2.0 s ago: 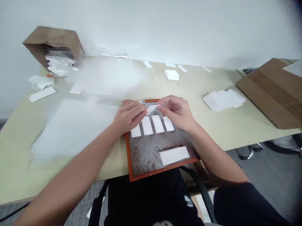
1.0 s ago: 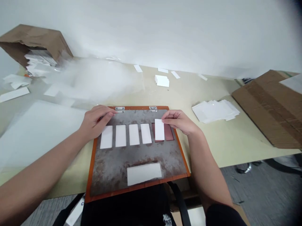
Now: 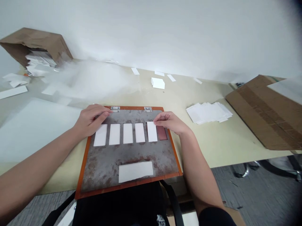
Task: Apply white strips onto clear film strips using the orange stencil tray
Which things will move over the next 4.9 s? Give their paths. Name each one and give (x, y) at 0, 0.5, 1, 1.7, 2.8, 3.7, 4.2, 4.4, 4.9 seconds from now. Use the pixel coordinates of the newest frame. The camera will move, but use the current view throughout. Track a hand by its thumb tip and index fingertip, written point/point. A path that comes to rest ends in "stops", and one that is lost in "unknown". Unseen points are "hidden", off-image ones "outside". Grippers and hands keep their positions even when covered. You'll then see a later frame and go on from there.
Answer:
right hand: (154, 124)/(155, 123) (154, 124)/(155, 123) (153, 124)/(153, 125) (152, 126)/(152, 126) (151, 135)/(150, 130) (151, 135)/(150, 129) (152, 124)/(152, 120) (156, 107)/(157, 108) (158, 87)/(157, 82)

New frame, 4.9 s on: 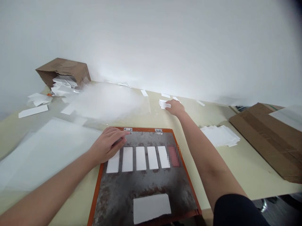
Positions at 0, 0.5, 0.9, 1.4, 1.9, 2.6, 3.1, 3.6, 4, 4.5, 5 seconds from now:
white rectangular strip: (164, 104) (164, 104) (165, 104) (175, 136) (176, 152) (176, 154) (176, 155) stops
right hand: (167, 108)/(165, 103) (166, 108)/(165, 106) (168, 108)/(167, 108) (177, 135)/(176, 129) (179, 150)/(177, 144) (179, 152)/(178, 145) (179, 153)/(177, 146) (178, 149)/(177, 147) (176, 149)/(175, 146) (175, 150)/(175, 147) (178, 146)/(183, 152)

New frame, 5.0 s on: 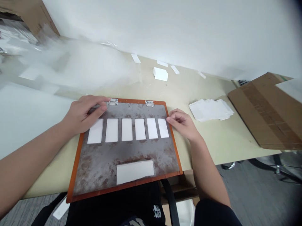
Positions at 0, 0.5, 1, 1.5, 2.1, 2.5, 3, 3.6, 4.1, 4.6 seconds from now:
hinged gray metal stencil lid: (129, 146) (129, 146) (129, 146) (128, 146) (129, 118) (141, 59) (133, 69) (130, 69) stops
left hand: (104, 107)/(109, 102) (97, 101)/(106, 99) (95, 99)/(105, 97) (91, 97)/(103, 98) (62, 94)/(96, 102) (87, 92)/(82, 78) (96, 101)/(92, 84) (97, 101)/(95, 85) (97, 98)/(95, 84) (96, 97)/(96, 84)
right hand: (167, 119)/(172, 124) (142, 172)/(138, 153) (132, 180)/(130, 171) (139, 173)/(130, 173) (150, 128)/(143, 121) outside/(159, 22) (123, 29)/(133, 45) (165, 103)/(165, 95) (207, 145)/(196, 136) (222, 150)/(200, 139)

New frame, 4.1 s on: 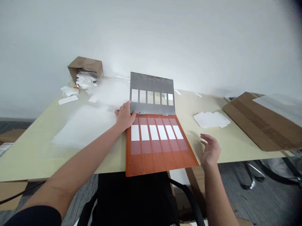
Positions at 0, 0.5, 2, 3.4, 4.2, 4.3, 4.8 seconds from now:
left hand: (134, 110)/(133, 102) (135, 109)/(133, 101) (134, 105)/(135, 98) (129, 125)/(133, 127) stops
right hand: (214, 139)/(205, 135) (225, 142)/(208, 137) (145, 135)/(142, 125) (139, 138)/(139, 130) (139, 137)/(138, 129) (139, 137)/(138, 129) (139, 137)/(139, 131)

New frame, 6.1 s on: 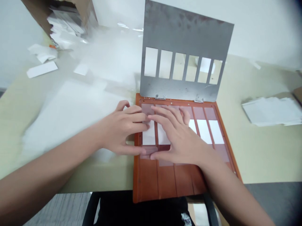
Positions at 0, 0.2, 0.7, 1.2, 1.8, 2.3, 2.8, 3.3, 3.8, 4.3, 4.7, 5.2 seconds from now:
clear film strip: (149, 136) (149, 134) (149, 133) (149, 132) (148, 132) (148, 131) (148, 130) stops
left hand: (147, 151)/(144, 133) (146, 165)/(144, 132) (146, 137)/(146, 132) (150, 143)/(145, 133) (149, 145)/(149, 126) (149, 143)/(152, 118) (150, 137)/(152, 115) (151, 138)/(151, 115) (150, 139)/(149, 106) (150, 139)/(142, 125) stops
right hand: (149, 155)/(149, 118) (151, 141)/(153, 130) (154, 134)/(155, 133) (153, 126)/(153, 129) (154, 126)/(152, 128) (153, 126)/(153, 128) (153, 125)/(153, 130) (152, 125)/(154, 130) (153, 125)/(150, 113) (153, 126)/(151, 120) (152, 126)/(152, 121) (153, 126)/(152, 122)

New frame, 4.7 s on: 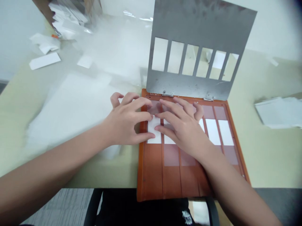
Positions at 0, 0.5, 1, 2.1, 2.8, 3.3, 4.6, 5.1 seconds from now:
left hand: (155, 136)/(146, 124) (155, 136)/(147, 125) (155, 133)/(146, 125) (155, 130)/(147, 121) (157, 133)/(147, 115) (155, 131)/(147, 120) (153, 127)/(143, 130) (153, 131)/(143, 130)
right hand: (158, 124)/(157, 119) (158, 124)/(157, 120) (158, 124)/(157, 120) (157, 124)/(155, 106) (160, 123)/(156, 111) (167, 126)/(158, 132) stops

